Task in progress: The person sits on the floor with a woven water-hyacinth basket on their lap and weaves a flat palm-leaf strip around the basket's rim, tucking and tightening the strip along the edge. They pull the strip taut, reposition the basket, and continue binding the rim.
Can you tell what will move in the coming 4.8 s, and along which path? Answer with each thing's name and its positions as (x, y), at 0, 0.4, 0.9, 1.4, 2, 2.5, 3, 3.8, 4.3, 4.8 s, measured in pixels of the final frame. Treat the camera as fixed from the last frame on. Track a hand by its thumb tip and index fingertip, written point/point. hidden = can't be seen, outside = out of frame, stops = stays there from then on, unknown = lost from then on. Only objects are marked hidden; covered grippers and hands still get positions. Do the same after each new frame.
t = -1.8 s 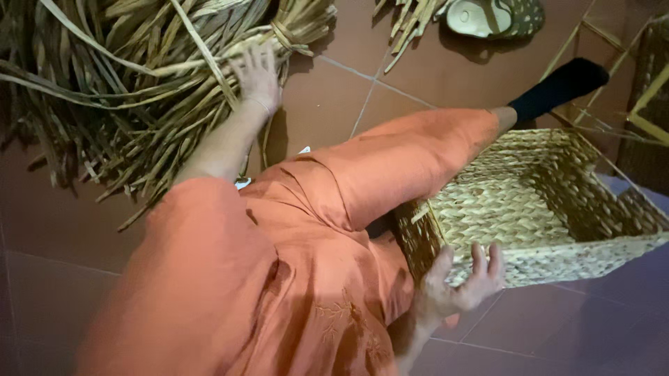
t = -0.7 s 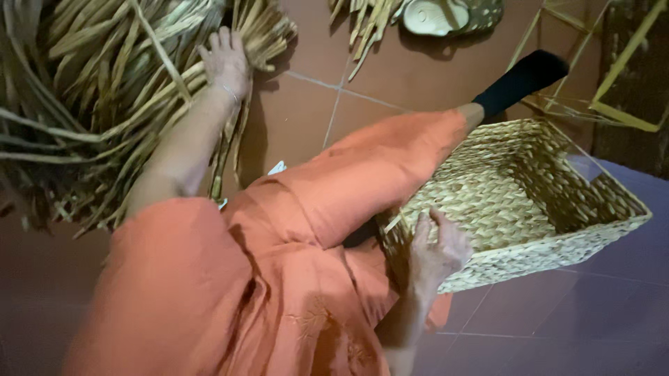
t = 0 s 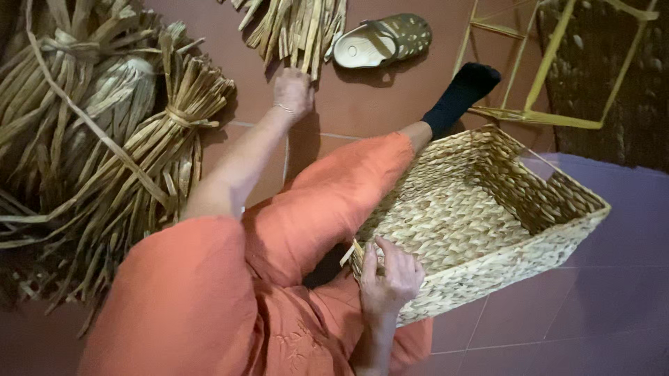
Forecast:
woven rectangular basket: (476, 221) (472, 226) (474, 253) (466, 241) (471, 219) (475, 213) (475, 213) (478, 224) (411, 315) (411, 315)
thin dried leaf strip: (310, 42) (304, 82) (332, 186) (299, 172) (272, 132) (321, 45) (320, 22) hidden hidden hidden
flat pale leaf strip: hidden hidden hidden hidden hidden hidden hidden (275, 93) (376, 274) (336, 303)
left hand: (317, 79)/(319, 66) (303, 123)/(302, 93) (356, 274)/(369, 263) (348, 243)/(356, 238) (206, 26)/(210, 28) (308, 50)/(325, 25) unknown
right hand: (371, 246)/(378, 239) (381, 231)/(387, 226) (350, 251)/(366, 236) (370, 256)/(374, 248) (435, 257)/(438, 255) (426, 262)/(430, 261) (421, 270)/(421, 271) (421, 251)/(427, 252) (374, 293)/(387, 282) (321, 305)/(330, 296)

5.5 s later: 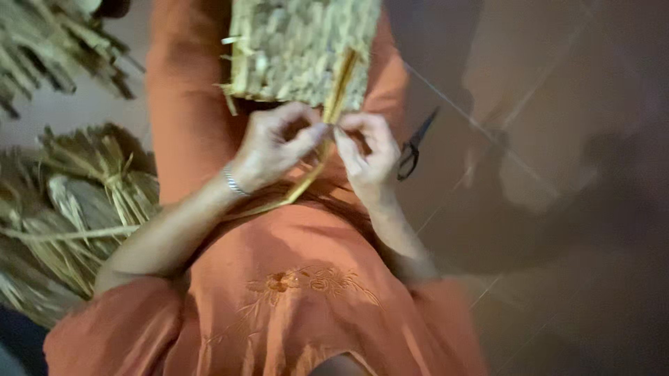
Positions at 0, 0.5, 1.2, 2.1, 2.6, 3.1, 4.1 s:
flat pale leaf strip: (327, 131) (298, 129) (302, 144) (304, 113) (291, 106) (260, 120) (285, 134)
left hand: (318, 129)/(318, 132) (295, 126)/(295, 126) (296, 128)/(290, 129) (296, 126)/(292, 108) (284, 120)/(284, 108) (186, 66)/(181, 56) (70, 116)/(44, 105)
right hand: (339, 133)/(348, 124) (305, 123)/(304, 117) (316, 140)/(317, 135) (313, 127)/(310, 118) (298, 122)/(301, 116) (350, 113)/(339, 103) (495, 96)/(485, 94)

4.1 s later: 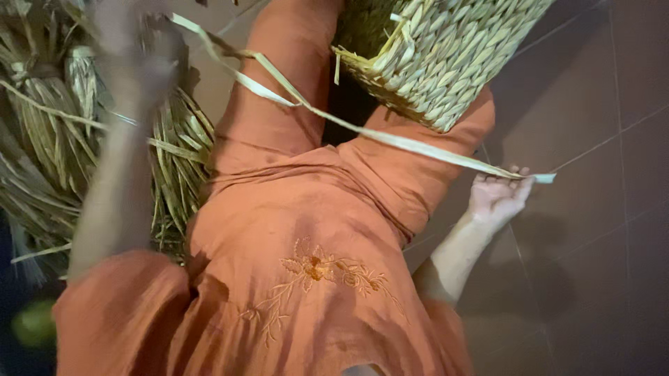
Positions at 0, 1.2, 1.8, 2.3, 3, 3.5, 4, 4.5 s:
flat pale leaf strip: (355, 128) (390, 129) (423, 136) (375, 172) (390, 119) (360, 123) (358, 122) (386, 118)
black-handled scissors: hidden hidden hidden hidden hidden hidden (429, 180) (486, 206)
left hand: (160, 10)/outside (340, 159)/(344, 152) (320, 118)/(308, 114) (355, 181)/(359, 170) (363, 133)/(364, 131) (322, 137)/(325, 140) (311, 136)/(311, 140) (353, 129)/(352, 133)
right hand: (535, 177)/(528, 171) (476, 141)/(490, 134) (554, 156)/(559, 156) (539, 132)/(535, 135) (657, 132)/(638, 104) (438, 193)/(433, 193) (432, 179)/(422, 185) (502, 208)/(485, 190)

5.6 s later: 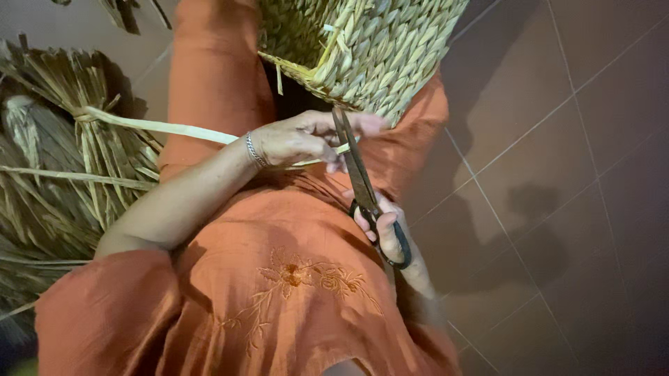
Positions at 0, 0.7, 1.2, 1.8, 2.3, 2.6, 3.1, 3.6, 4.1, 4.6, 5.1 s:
woven rectangular basket: (361, 52) (361, 52) (361, 52) (387, 2) (382, 4) (387, 1) outside outside outside outside outside
flat pale leaf strip: (324, 155) (351, 102) (354, 112) (429, 102) (393, 85) (380, 76) (377, 56) (373, 51) (372, 41) (372, 43) (367, 38)
black-handled scissors: (366, 193) (431, 178) hidden hidden hidden hidden hidden hidden hidden hidden hidden
left hand: (329, 161)/(374, 129) (289, 131)/(305, 115) (283, 121)/(296, 112) (346, 85)/(342, 23) (345, 43)/(341, 34) (342, 34)/(339, 40) (352, 34)/(347, 37) (358, 43)/(352, 38) (358, 46)/(360, 35) (360, 50)/(365, 37) (359, 21)/(370, 25)
right hand: (392, 219)/(350, 194) (430, 160)/(431, 163) (419, 162)/(420, 162) (424, 104)/(425, 96) (395, 93)/(396, 82) (388, 82)/(390, 81) (384, 67)/(389, 55) (384, 55)/(385, 48) (383, 41)/(394, 46) (379, 36)/(388, 47) (376, 29)/(382, 39)

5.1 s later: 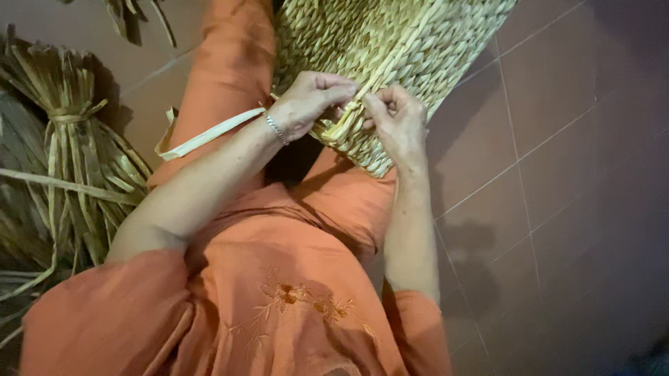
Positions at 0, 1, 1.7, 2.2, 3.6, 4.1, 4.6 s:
flat pale leaf strip: (359, 100) (357, 100) (365, 106) (372, 127) (252, 53) (250, 55) (275, 44)
left hand: (354, 86)/(362, 89) (359, 91)/(361, 94) (347, 102)/(345, 99) (348, 98)/(341, 96) outside/(158, 6) unknown
right hand: (367, 95)/(371, 103) (371, 100)/(372, 104) (375, 113)/(380, 109) (387, 152)/(402, 159) (353, 113)/(359, 101) (364, 105)/(368, 106) (360, 108)/(360, 102)

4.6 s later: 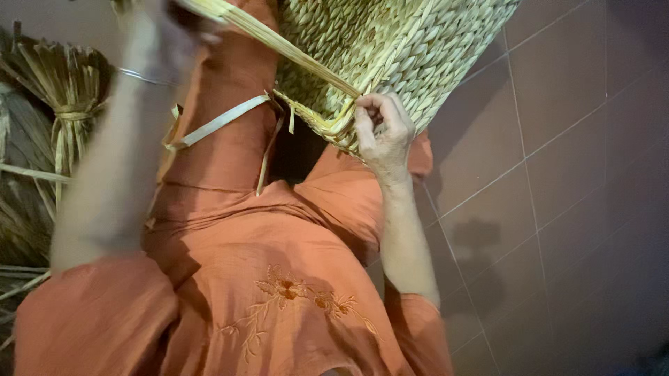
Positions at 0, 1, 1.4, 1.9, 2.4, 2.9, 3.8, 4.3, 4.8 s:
woven rectangular basket: (389, 61) (389, 57) (392, 44) (393, 41) (392, 47) (390, 61) (381, 68) (382, 66) (381, 61)
flat pale leaf strip: (277, 44) (307, 49) (304, 38) (317, 30) (278, 50) (381, 149) (357, 132) (352, 130) (331, 160)
right hand: (361, 108)/(362, 102) (356, 108)/(359, 103) (356, 101)/(361, 93) (357, 103)/(362, 93) (358, 106)/(360, 101) (431, 209)/(430, 207) (374, 153)/(377, 138) (363, 155)/(366, 167) (349, 169)/(336, 171)

